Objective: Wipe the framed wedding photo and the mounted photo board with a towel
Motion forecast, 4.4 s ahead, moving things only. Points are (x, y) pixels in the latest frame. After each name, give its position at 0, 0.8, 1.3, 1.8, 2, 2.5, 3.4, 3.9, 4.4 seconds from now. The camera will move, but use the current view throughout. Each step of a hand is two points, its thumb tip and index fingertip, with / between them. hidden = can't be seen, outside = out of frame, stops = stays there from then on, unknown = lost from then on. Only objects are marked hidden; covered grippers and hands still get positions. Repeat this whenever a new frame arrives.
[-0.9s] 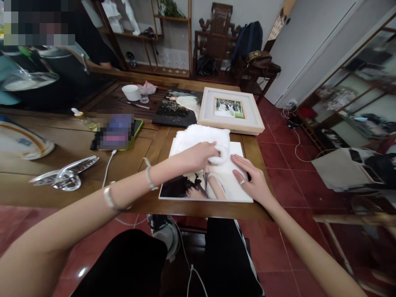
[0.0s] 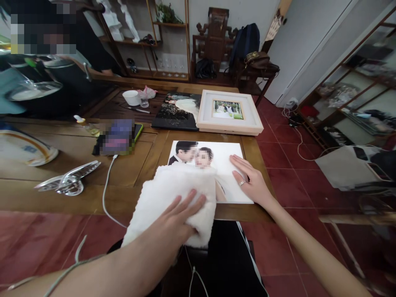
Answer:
white folded towel: (173, 205) (167, 211) (186, 147) (193, 201) (191, 163) (195, 182) (199, 196) (212, 164) (196, 203)
left hand: (176, 234)/(191, 235) (180, 235)/(184, 238) (190, 163)/(203, 161) (212, 231)/(218, 222) (200, 184)/(213, 176) (215, 210)/(220, 200) (224, 216)/(225, 205) (233, 183)/(236, 173) (213, 232)/(219, 225)
right hand: (234, 172)/(228, 158) (234, 172)/(228, 157) (234, 172)/(229, 157) (234, 172)/(228, 158) (234, 172)/(228, 158) (234, 172)/(228, 158) (233, 172)/(228, 158) (246, 164)/(238, 153) (234, 171)/(229, 157)

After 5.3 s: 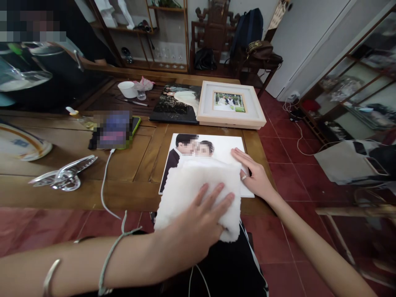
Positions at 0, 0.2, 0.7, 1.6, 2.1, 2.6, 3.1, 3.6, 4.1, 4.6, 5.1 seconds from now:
white folded towel: (200, 200) (193, 164) (173, 165) (164, 167) (214, 146) (183, 139) (175, 181) (181, 144) (185, 196) (177, 142) (198, 174)
left hand: (215, 232)/(221, 226) (199, 187)/(213, 185) (178, 192)/(193, 190) (171, 193)/(183, 186) (227, 144)/(227, 148) (193, 150)/(198, 154) (179, 208)/(193, 207) (192, 161)/(198, 156) (197, 219)/(198, 218) (184, 154)/(190, 152) (212, 200)/(218, 195)

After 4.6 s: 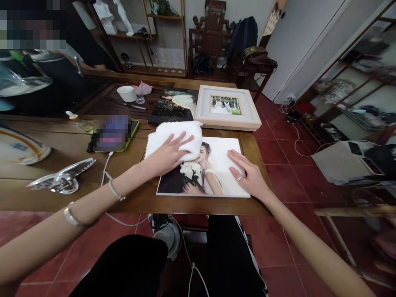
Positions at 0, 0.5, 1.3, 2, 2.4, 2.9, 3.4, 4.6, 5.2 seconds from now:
white folded towel: (174, 144) (195, 175) (202, 190) (199, 184) (201, 154) (206, 202) (222, 145) (166, 178) (173, 140)
left hand: (182, 155)/(188, 154) (210, 201)/(215, 195) (221, 214)/(223, 208) (218, 203)/(221, 196) (220, 173)/(225, 166) (233, 228)/(233, 220) (231, 151)/(238, 158) (169, 202)/(182, 198) (179, 155)/(184, 151)
right hand: (231, 168)/(226, 153) (231, 168)/(226, 153) (233, 168)/(226, 154) (233, 164)/(225, 154) (240, 162)/(231, 149) (235, 165)/(230, 150) (232, 169)/(227, 156) stops

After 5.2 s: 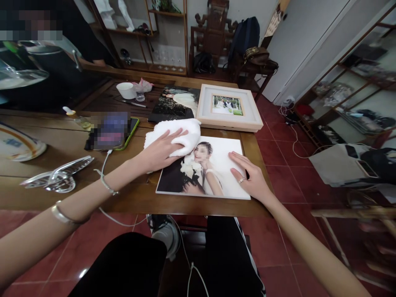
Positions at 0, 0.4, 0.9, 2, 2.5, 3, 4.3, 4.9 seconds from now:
white folded towel: (174, 139) (185, 189) (186, 142) (198, 186) (209, 159) (194, 210) (178, 140) (183, 187)
left hand: (180, 154)/(185, 151) (196, 213)/(202, 210) (197, 158)/(206, 153) (215, 206)/(218, 199) (230, 183)/(234, 172) (222, 246)/(223, 238) (176, 153)/(190, 151) (186, 209)/(200, 203)
right hand: (233, 169)/(228, 154) (233, 169)/(228, 154) (233, 169)/(228, 154) (234, 167)/(228, 154) (247, 162)/(237, 148) (238, 165)/(232, 149) (231, 171)/(229, 151) (231, 170)/(228, 151)

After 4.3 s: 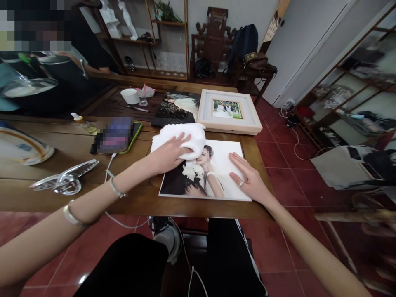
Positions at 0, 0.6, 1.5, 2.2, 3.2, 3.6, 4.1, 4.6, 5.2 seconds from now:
white folded towel: (179, 144) (184, 190) (201, 181) (216, 202) (200, 146) (176, 142) (186, 188) (168, 189) (178, 150)
left hand: (178, 157)/(191, 154) (187, 211)/(200, 205) (212, 199)/(218, 192) (245, 231)/(244, 215) (205, 160)/(215, 160) (178, 159)/(188, 159) (184, 214)/(202, 214) (169, 217)/(182, 213) (183, 169)/(193, 165)
right hand: (231, 173)/(228, 154) (231, 173)/(228, 154) (232, 173)/(228, 155) (241, 166)/(235, 151) (232, 173)/(228, 159) stops

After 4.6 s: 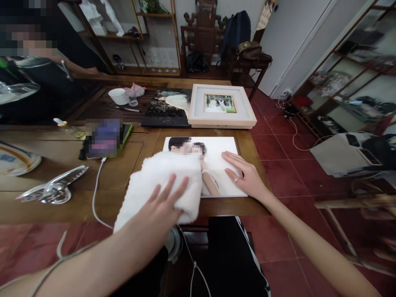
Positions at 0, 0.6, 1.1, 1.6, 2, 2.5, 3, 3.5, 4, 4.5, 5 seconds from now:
white folded towel: (162, 190) (169, 149) (192, 162) (189, 169) (191, 161) (209, 187) (196, 143) (184, 145) (158, 193) (168, 142) (174, 198)
left hand: (163, 219)/(178, 213) (176, 169)/(187, 164) (201, 193)/(211, 184) (208, 189)/(214, 180) (209, 181)/(215, 171) (236, 210)/(235, 197) (212, 154)/(219, 154) (188, 158)/(199, 157) (167, 219)/(178, 213) (172, 158)/(185, 156) (184, 226)/(194, 219)
right hand: (227, 169)/(221, 155) (227, 169)/(220, 155) (226, 169)/(220, 155) (226, 169)/(220, 155) (228, 167)/(221, 154) (238, 163)/(228, 147) (225, 171)/(218, 158) stops

